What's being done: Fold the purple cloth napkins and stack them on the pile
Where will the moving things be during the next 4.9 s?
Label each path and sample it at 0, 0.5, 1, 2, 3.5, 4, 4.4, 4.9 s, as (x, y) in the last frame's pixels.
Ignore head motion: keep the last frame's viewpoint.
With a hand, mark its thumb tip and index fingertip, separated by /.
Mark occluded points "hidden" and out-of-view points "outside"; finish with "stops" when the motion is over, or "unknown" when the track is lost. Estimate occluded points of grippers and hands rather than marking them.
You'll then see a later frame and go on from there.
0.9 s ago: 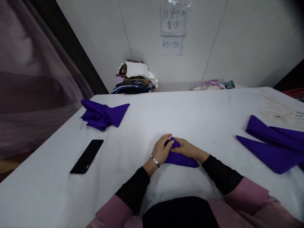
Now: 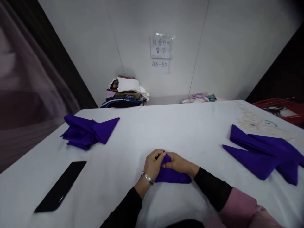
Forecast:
purple cloth napkin: (167, 172) (166, 172) (157, 165) (154, 168) (151, 169) stops
left hand: (165, 153)/(166, 154) (163, 152)/(161, 148) (152, 147)/(150, 145) (151, 148)/(153, 147) (137, 185)/(136, 174) (133, 186)/(138, 180) (139, 184)/(134, 183) (140, 186)/(138, 188)
right hand: (163, 167)/(158, 158) (162, 168)/(158, 162) (163, 171)/(158, 161) (158, 180)/(154, 159) (159, 181)/(154, 164) stops

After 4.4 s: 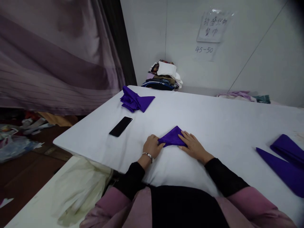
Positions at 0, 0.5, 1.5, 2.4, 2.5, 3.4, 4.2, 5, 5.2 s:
purple cloth napkin: (173, 137) (174, 137) (174, 137) (174, 137) (176, 137) (179, 138) stops
left hand: (164, 143)/(160, 142) (164, 145)/(163, 145) (159, 144)/(165, 139) (164, 136)/(166, 131) (173, 140)/(173, 130) (177, 147)/(173, 134) (175, 145)/(173, 133) stops

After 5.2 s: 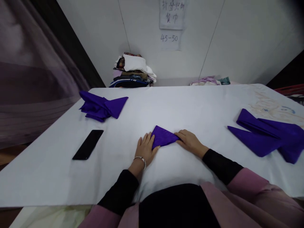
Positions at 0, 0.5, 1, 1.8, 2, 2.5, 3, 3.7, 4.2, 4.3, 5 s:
right hand: (176, 140)/(173, 135) (173, 144)/(169, 134) (171, 142)/(168, 135) (168, 142)/(166, 135) (168, 141)/(166, 135) (168, 144)/(166, 135) (168, 143)/(166, 136) (167, 142)/(165, 135) (169, 141)/(166, 135) (172, 140)/(167, 135) (177, 141)/(173, 139)

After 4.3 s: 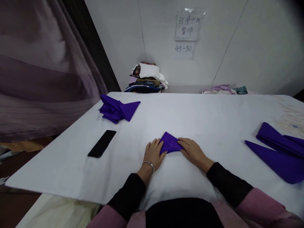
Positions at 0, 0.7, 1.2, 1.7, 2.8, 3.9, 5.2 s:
right hand: (181, 148)/(177, 142) (187, 150)/(182, 147) (189, 151)/(183, 149) (190, 156)/(184, 149) (176, 160)/(172, 143) (165, 160)/(163, 141) (174, 146)/(174, 141)

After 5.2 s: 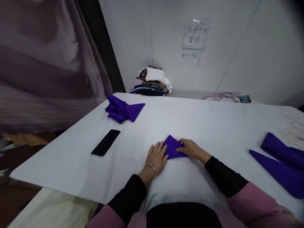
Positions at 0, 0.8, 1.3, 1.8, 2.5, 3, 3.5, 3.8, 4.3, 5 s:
purple cloth napkin: (172, 148) (173, 148) (173, 147) (179, 140) (180, 141) (177, 141) (174, 140) stops
left hand: (167, 155)/(167, 145) (164, 154)/(163, 139) (169, 154)/(168, 140) (172, 145)/(171, 142) (171, 144)/(169, 136) (166, 144)/(165, 136) (165, 143)/(164, 137) (162, 145)/(164, 138) (155, 142)/(155, 142) (155, 145)/(156, 147)
right hand: (178, 150)/(177, 145) (180, 152)/(176, 145) (183, 150)/(176, 142) (187, 143)/(183, 137) (188, 142)/(182, 132) (185, 141)/(181, 134) (175, 155)/(173, 140) (176, 154)/(173, 141) unknown

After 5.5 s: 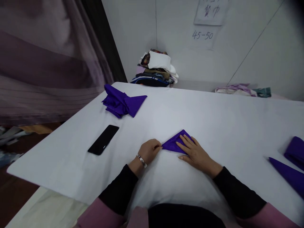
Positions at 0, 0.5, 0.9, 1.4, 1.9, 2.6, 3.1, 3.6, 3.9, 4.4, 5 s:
purple cloth napkin: (178, 142) (181, 141) (181, 141) (182, 143) (182, 138) (178, 144) stops
left hand: (159, 147)/(160, 149) (182, 164)/(180, 143) (180, 159)/(176, 142) (174, 142)/(176, 141) (172, 136)/(171, 135) (167, 146)/(173, 145) (164, 130)/(160, 136) (163, 133)/(161, 139) (162, 135)/(161, 138) (161, 135)/(161, 137) (161, 134)/(163, 128)
right hand: (180, 157)/(176, 143) (179, 158)/(176, 142) (179, 158)/(175, 141) (189, 142)/(188, 132) (188, 141)/(186, 139) (189, 153)/(181, 148) (192, 156)/(182, 150) (192, 157)/(182, 151) (191, 157)/(182, 151) (189, 154)/(183, 148) (188, 155)/(183, 149)

